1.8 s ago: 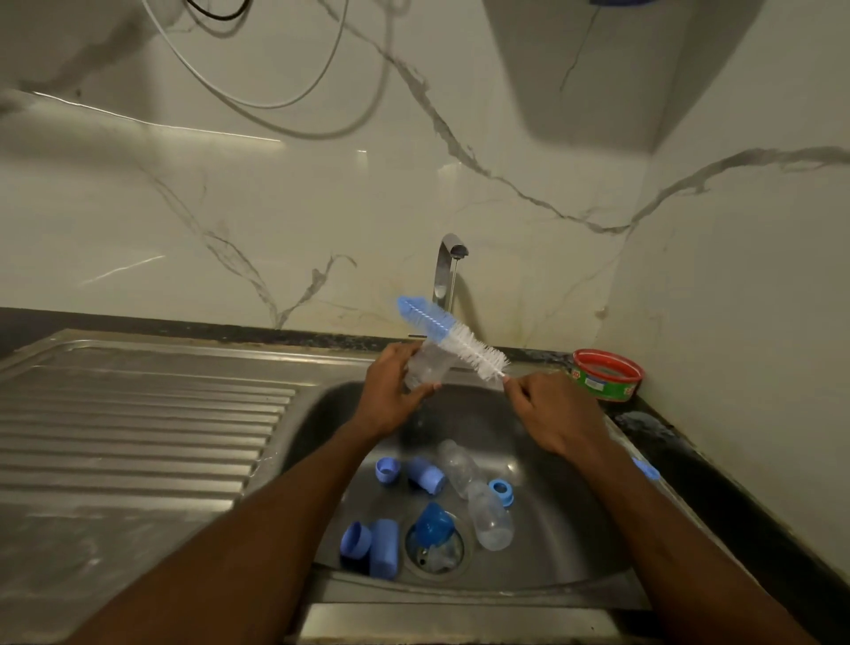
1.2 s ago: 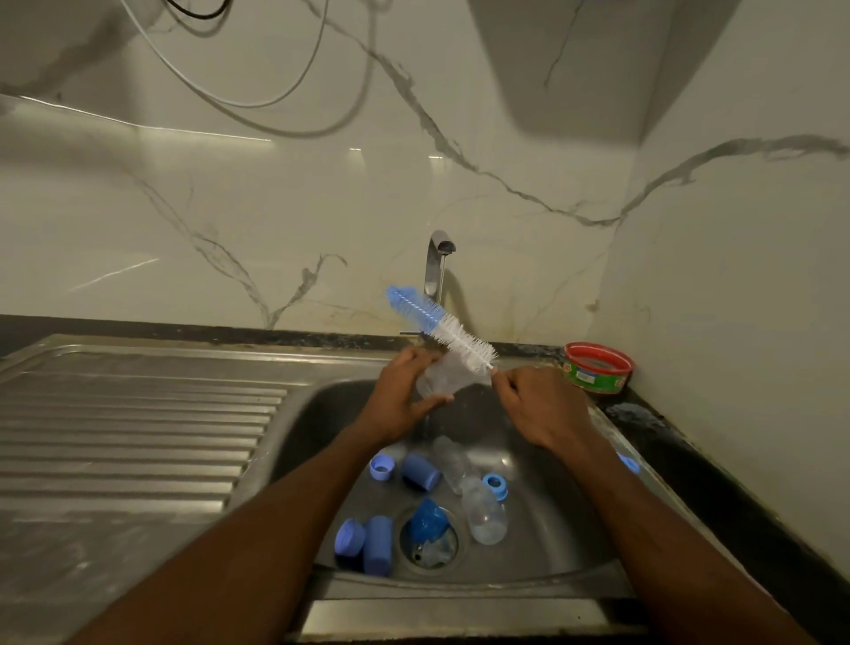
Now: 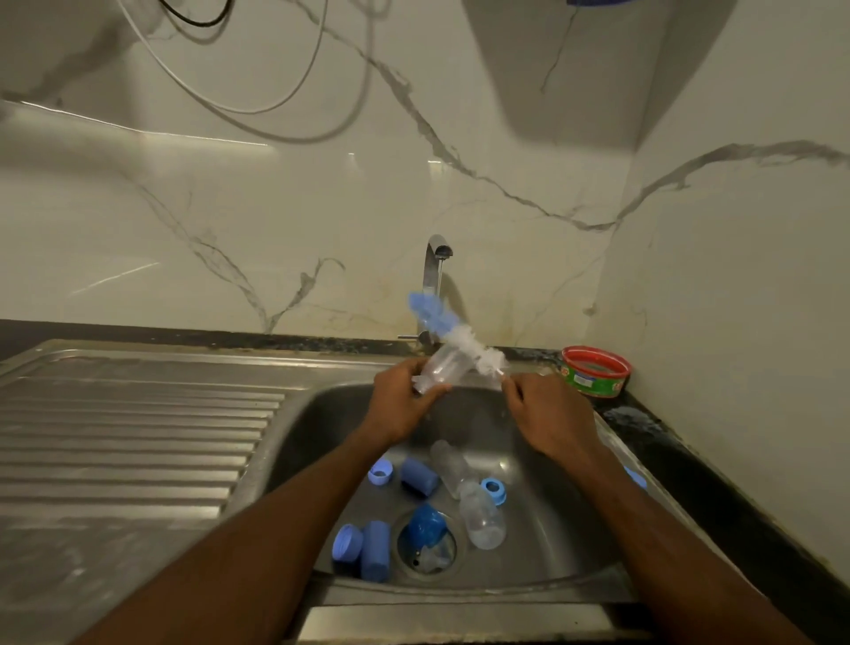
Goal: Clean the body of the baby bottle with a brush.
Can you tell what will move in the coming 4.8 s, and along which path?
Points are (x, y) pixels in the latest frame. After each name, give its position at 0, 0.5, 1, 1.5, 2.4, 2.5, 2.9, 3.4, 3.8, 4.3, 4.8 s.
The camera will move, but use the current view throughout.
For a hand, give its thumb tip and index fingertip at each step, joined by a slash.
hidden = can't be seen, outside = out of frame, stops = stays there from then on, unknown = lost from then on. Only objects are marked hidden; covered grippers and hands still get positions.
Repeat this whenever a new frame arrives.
clear baby bottle: (444, 368) (437, 378) (454, 353) (432, 368) (460, 376) (450, 380) (446, 365) (445, 360) (452, 345) (464, 375) (454, 349)
blue and white bottle brush: (478, 354) (466, 367) (451, 376) (463, 370) (490, 370) (467, 368) (485, 359) (481, 348) (448, 368) (481, 339) (450, 364)
left hand: (450, 385)/(436, 359) (438, 371)/(443, 374) (436, 382)/(438, 375) (433, 381)/(420, 355) (437, 401)/(451, 379) (436, 397)/(448, 374) (440, 380)/(429, 353) (430, 361)/(424, 360) (418, 368)/(428, 365) (450, 387)/(445, 367) (423, 370)/(424, 371)
right hand: (506, 375)/(506, 398) (496, 389)/(499, 405) (487, 396)/(494, 410) (492, 392)/(501, 416) (508, 386)/(516, 410) (499, 390)/(508, 419) (505, 395)/(509, 403) (502, 395)/(503, 400) (475, 398)/(483, 407) (499, 367)/(504, 359) (492, 399)/(492, 394)

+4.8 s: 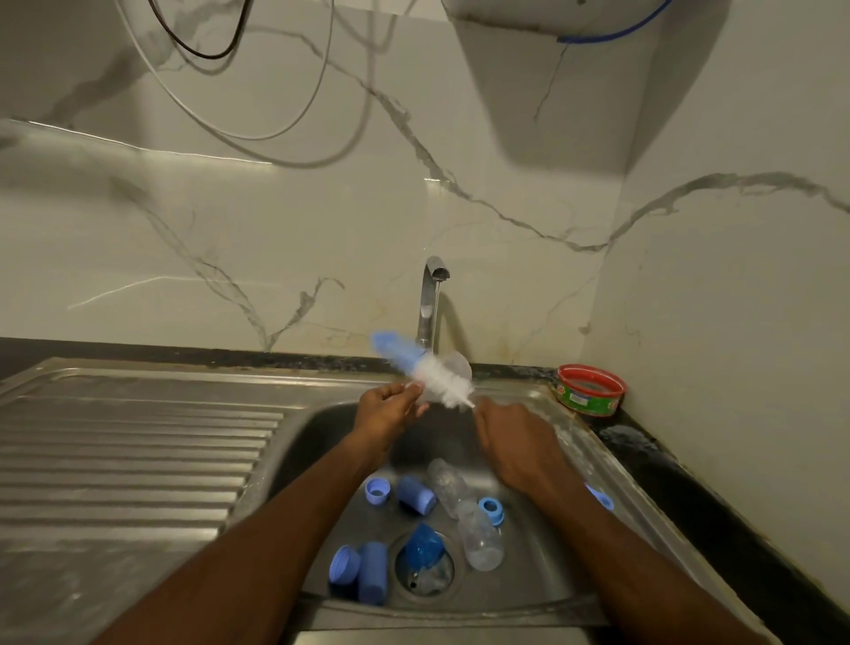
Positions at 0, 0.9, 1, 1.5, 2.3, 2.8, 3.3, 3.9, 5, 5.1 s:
clear baby bottle: (452, 368) (433, 384) (447, 368) (472, 401) (436, 383) (426, 376) (465, 398) (452, 388) (415, 355) (411, 357)
blue and white bottle brush: (448, 383) (463, 368) (443, 379) (481, 357) (461, 372) (462, 368) (475, 339) (470, 352) (474, 361) (462, 362)
left hand: (421, 389)/(421, 390) (416, 380)/(430, 392) (418, 382)/(432, 391) (456, 406)/(456, 401) (424, 381)/(417, 386) (410, 371)/(422, 390) (437, 391)/(447, 409) (431, 391)/(432, 398) (393, 370)/(413, 380) (395, 372)/(417, 382)
right hand: (489, 418)/(489, 413) (489, 400)/(491, 408) (477, 403)/(480, 406) (498, 379)/(512, 388) (493, 403)/(489, 393) (485, 403)/(481, 390) (498, 373)/(501, 377) (502, 378)/(508, 376) (496, 389)/(495, 383) (487, 393)/(483, 387)

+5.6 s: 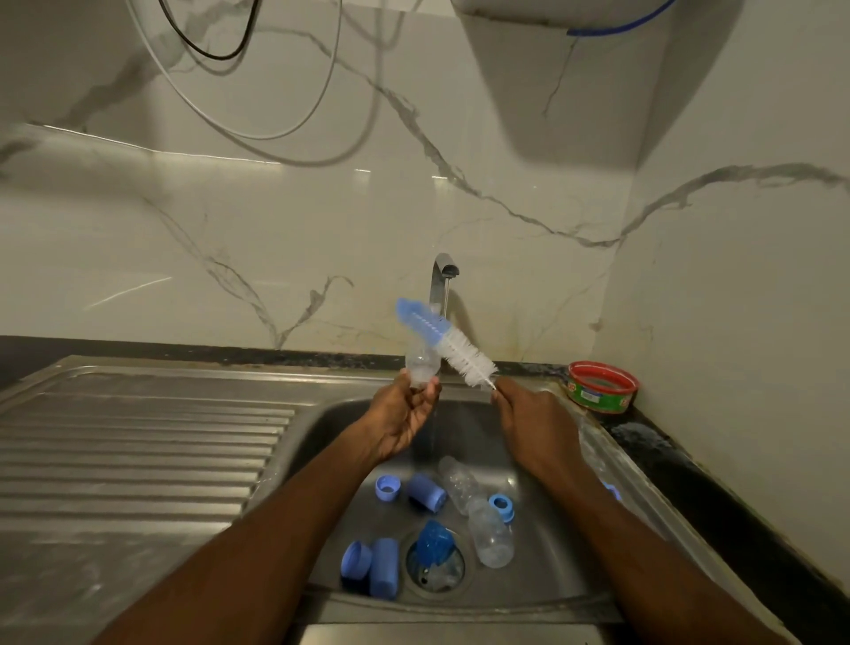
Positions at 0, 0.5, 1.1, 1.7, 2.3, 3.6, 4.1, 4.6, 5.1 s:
clear baby bottle: (422, 360) (443, 348) (446, 390) (425, 426) (419, 409) (440, 423) (444, 396) (420, 407) (397, 411)
blue and white bottle brush: (470, 360) (455, 380) (472, 378) (473, 378) (450, 386) (444, 397) (469, 411) (459, 403) (465, 400)
left hand: (409, 369)/(435, 377) (430, 377)/(447, 383) (446, 397)/(432, 372) (429, 388)/(430, 396) (431, 417)/(415, 397) (440, 429)/(437, 407) (450, 415)/(432, 388) (424, 414)/(407, 401) (404, 418)/(384, 410)
right hand: (496, 389)/(493, 383) (488, 403)/(483, 392) (497, 399)/(495, 403) (506, 387)/(509, 397) (486, 399)/(484, 397) (474, 421)/(470, 417) (491, 424)/(483, 418) (491, 426)/(486, 426) (497, 418)/(493, 423)

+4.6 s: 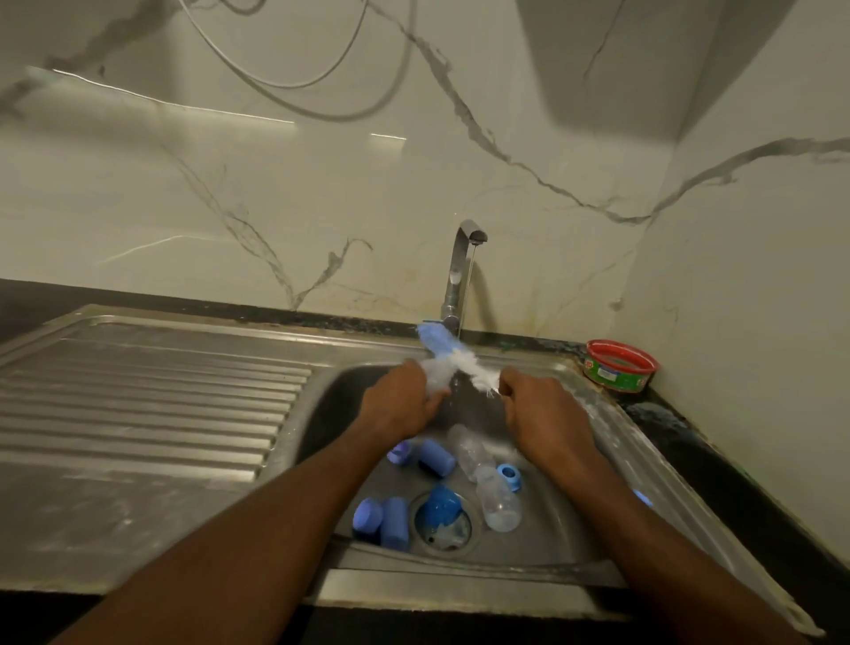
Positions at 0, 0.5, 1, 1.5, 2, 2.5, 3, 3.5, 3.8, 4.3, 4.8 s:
clear baby bottle: (437, 374) (414, 377) (449, 375) (464, 391) (453, 389) (436, 395) (421, 396) (418, 399) (442, 397) (443, 394) (428, 390)
blue and white bottle brush: (478, 372) (486, 369) (480, 374) (468, 353) (470, 360) (470, 379) (462, 387) (464, 396) (467, 383) (466, 385) (482, 399)
left hand: (442, 382)/(424, 367) (421, 384)/(401, 375) (455, 389)/(440, 363) (472, 401)/(462, 373) (457, 410)/(438, 365) (435, 417)/(421, 375) (418, 418)/(406, 385) (431, 409)/(413, 395) (445, 414)/(432, 383) (446, 413)/(426, 387) (442, 408)/(408, 369)
right hand: (510, 396)/(504, 396) (517, 389)/(512, 393) (506, 393)/(500, 388) (492, 388)/(487, 380) (491, 387)/(489, 373) (499, 402)/(493, 392) (503, 419)/(494, 402) (494, 414)/(489, 404) (496, 401)/(490, 393) (491, 407)/(490, 406) (500, 391)/(510, 391)

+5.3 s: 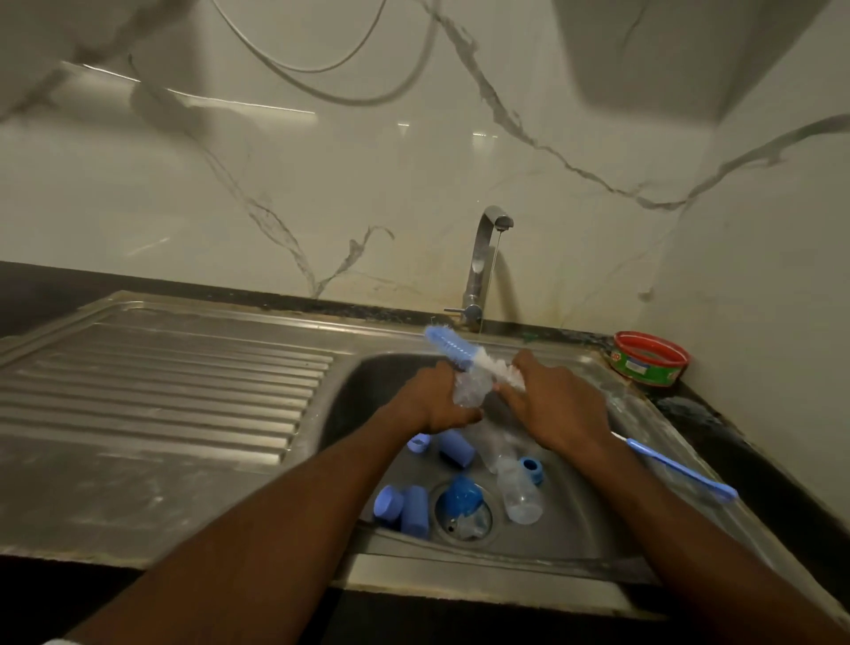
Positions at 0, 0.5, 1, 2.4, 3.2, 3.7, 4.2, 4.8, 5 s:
clear baby bottle: (471, 387) (459, 384) (440, 381) (478, 383) (498, 406) (479, 383) (480, 392) (457, 380) (489, 393)
blue and white bottle brush: (501, 370) (505, 383) (502, 390) (519, 371) (505, 363) (521, 356) (517, 357) (511, 367) (507, 352)
left hand: (481, 410)/(467, 375) (473, 396)/(459, 376) (457, 399)/(428, 360) (488, 394)/(493, 355) (499, 416)/(504, 383) (487, 390)/(488, 361) (493, 396)/(486, 374) (476, 376)/(447, 374) (505, 390)/(478, 388)
right hand: (499, 378)/(514, 363) (513, 389)/(520, 384) (513, 393)/(522, 394) (524, 366)/(521, 370) (520, 367)/(511, 358) (534, 362)/(528, 347) (530, 359)/(522, 350) (517, 374)/(518, 358) (516, 368)/(518, 347)

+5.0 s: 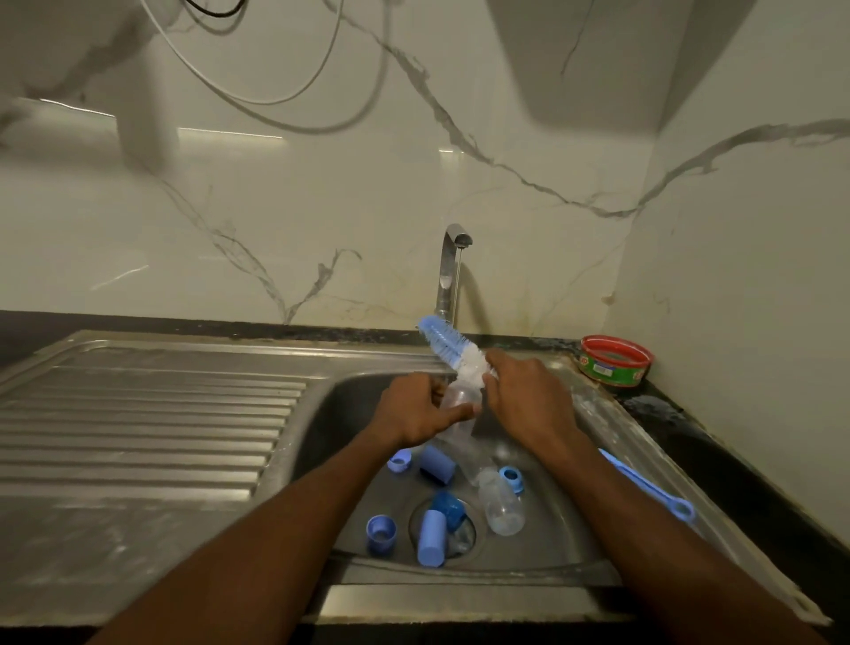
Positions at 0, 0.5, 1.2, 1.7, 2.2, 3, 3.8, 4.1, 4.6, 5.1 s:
clear baby bottle: (461, 407) (428, 410) (410, 367) (422, 353) (416, 347) (443, 368) (434, 369) (435, 374) (428, 374) (439, 378)
blue and white bottle brush: (475, 366) (504, 388) (520, 381) (537, 370) (537, 373) (510, 390) (491, 382) (494, 379) (501, 381) (503, 385)
left hand: (476, 403)/(451, 403) (440, 420)/(414, 386) (422, 373)/(398, 346) (423, 354)/(404, 336) (419, 342)/(400, 333) (444, 365)/(443, 354) (423, 380)/(427, 343) (429, 391)/(426, 349) (426, 393)/(420, 350) (435, 398)/(430, 356)
right hand: (484, 381)/(486, 360) (516, 394)/(518, 385) (512, 399)/(526, 366) (527, 387)/(548, 365) (541, 393)/(553, 372) (505, 408)/(510, 379) (498, 382)/(500, 382) (498, 382)/(503, 377) (507, 407)/(520, 381) (503, 411)/(520, 384)

